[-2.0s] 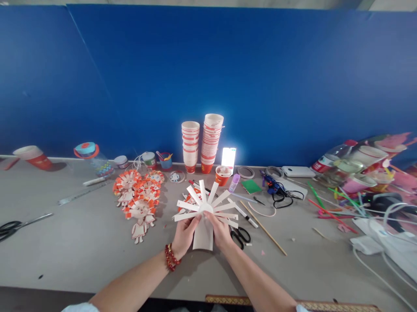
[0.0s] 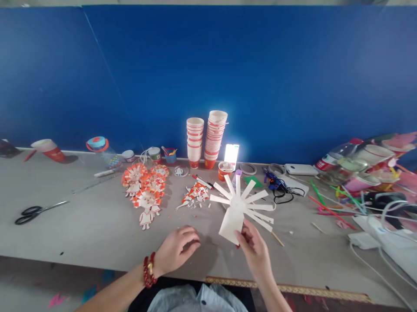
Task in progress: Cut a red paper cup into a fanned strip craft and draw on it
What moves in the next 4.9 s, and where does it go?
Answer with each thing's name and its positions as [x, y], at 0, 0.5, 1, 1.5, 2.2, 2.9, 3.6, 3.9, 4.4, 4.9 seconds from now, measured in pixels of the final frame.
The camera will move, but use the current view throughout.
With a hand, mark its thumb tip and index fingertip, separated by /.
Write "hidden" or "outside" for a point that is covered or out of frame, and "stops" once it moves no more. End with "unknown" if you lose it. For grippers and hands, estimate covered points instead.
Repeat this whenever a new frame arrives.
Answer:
white fanned paper cup cutout: [237, 206] [233, 210] [241, 210] [256, 213] [316, 225] [264, 217] [255, 214] [256, 214] [253, 215] [251, 216]
red and white paper lion craft: [147, 205] [147, 205] [147, 205] [147, 205] [147, 205] [147, 205] [147, 205] [147, 205] [143, 197] [152, 192]
left hand: [198, 241]/[202, 241] [198, 202]/[201, 192] [188, 182]/[189, 183] [201, 207]/[207, 200] [192, 197]/[197, 195] [203, 219]/[205, 203] [201, 239]/[206, 225] [190, 234]/[197, 227] [137, 191]/[136, 185] [145, 186]/[143, 185]
right hand: [233, 232]/[235, 218] [233, 235]/[238, 220] [240, 237]/[244, 224] [255, 238]/[259, 227] [307, 251]/[318, 244] [267, 246]/[272, 233] [257, 243]/[262, 230] [258, 243]/[264, 230] [257, 244]/[261, 230] [255, 243]/[259, 231]

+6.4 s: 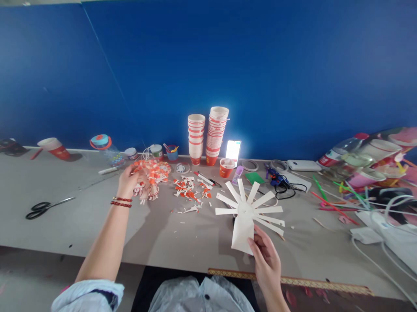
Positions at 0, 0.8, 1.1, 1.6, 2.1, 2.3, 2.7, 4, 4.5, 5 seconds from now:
white fanned paper cup cutout: [246, 212] [245, 211] [246, 212] [245, 211] [245, 211] [245, 211] [232, 214] [209, 217] stops
small paper figure template: [180, 167] [180, 167] [180, 167] [182, 168] [185, 166] [187, 167] [184, 172] [206, 225] [208, 224] [211, 231]
right hand: [250, 240]/[253, 227] [250, 239]/[253, 227] [250, 239]/[254, 227] [250, 238]/[253, 226] [250, 238]/[252, 227] [249, 239]/[252, 227] [240, 241]/[240, 227] [210, 226]/[216, 235] [212, 225]/[218, 233] [216, 232]/[222, 243]

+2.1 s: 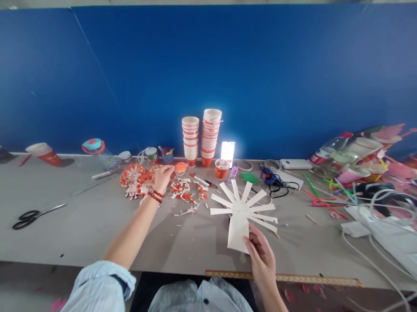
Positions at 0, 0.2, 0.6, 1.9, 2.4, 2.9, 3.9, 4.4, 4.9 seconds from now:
white fanned paper cup cutout: [240, 211] [240, 211] [228, 214] [205, 218] stops
small paper figure template: [180, 168] [182, 169] [179, 174] [202, 227] [205, 226] [208, 233] [209, 240] [210, 239] [210, 237]
left hand: [174, 167]/[176, 168] [176, 171]/[176, 172] [173, 181]/[173, 182] [153, 185]/[149, 176] [147, 181]/[147, 175] [151, 182]/[156, 167] [145, 178]/[148, 167] unknown
right hand: [245, 238]/[247, 226] [245, 238]/[247, 226] [236, 241]/[236, 227] [206, 227]/[212, 237] [208, 226]/[215, 235] [212, 234]/[219, 244] [213, 240]/[219, 251] [214, 239]/[221, 252] [215, 238]/[222, 250]

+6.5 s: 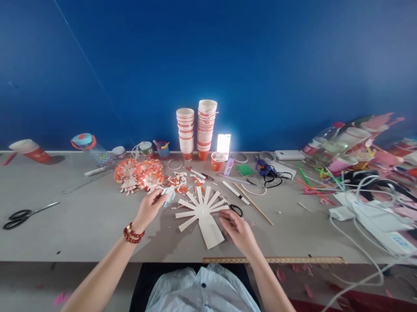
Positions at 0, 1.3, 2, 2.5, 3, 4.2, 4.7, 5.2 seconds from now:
white fanned paper cup cutout: [203, 211] [259, 207] [254, 209] [252, 216] [253, 215] [246, 215] [272, 215] [251, 222]
small paper figure template: [169, 195] [180, 186] [168, 188] [176, 164] stops
pile of red and white paper scraps: [184, 183] [189, 191] [190, 191] [190, 191] [190, 191] [191, 191] [186, 186] [186, 186]
left hand: [168, 195]/[166, 200] [179, 189]/[178, 194] [167, 188]/[164, 192] [177, 166]/[174, 161] [188, 177]/[191, 175] [190, 186]/[193, 181] [203, 257]/[219, 230] [199, 222]/[209, 203]
right hand: [222, 218]/[220, 214] [294, 211]/[276, 202] [287, 211]/[269, 203] [286, 217]/[268, 209] [285, 216]/[269, 208] [279, 215]/[261, 207] [309, 224]/[291, 212] [286, 224]/[267, 214]

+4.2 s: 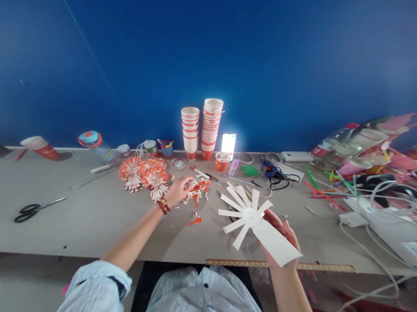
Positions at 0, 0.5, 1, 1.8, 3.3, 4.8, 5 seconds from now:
white fanned paper cup cutout: [251, 218] [279, 219] [256, 225] [200, 214] stops
small paper figure template: [179, 164] [179, 164] [179, 164] [179, 164] [179, 164] [197, 211] [201, 215]
left hand: [194, 186]/[197, 180] [206, 258]/[222, 232] [203, 222]/[213, 203] [193, 210]/[198, 201] [178, 196]/[181, 201] [191, 207]/[193, 207] [197, 229]/[200, 230]
right hand: [286, 219]/[268, 210] [319, 229]/[299, 216] [294, 229]/[274, 217] [221, 234]/[217, 226] [217, 213]/[212, 213] [220, 195]/[215, 195] [215, 198]/[211, 198]

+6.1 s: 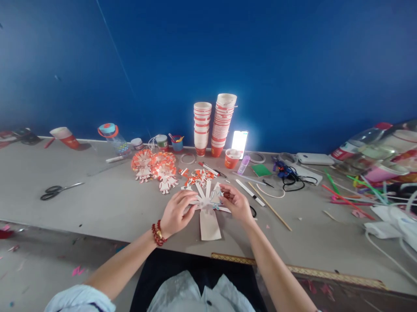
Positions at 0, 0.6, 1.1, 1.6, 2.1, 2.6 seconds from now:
small paper figure template: [211, 200] [209, 226] stops
left hand: [195, 207]/[200, 201] [201, 226]/[206, 215] [199, 226]/[206, 218] [205, 233]/[212, 214] [206, 234]/[211, 214] [208, 236]/[211, 217]
right hand: [220, 197]/[219, 187] [212, 220]/[206, 213] [214, 221]/[209, 210] [216, 218]/[210, 209] [217, 223]/[213, 211] [217, 224]/[213, 219]

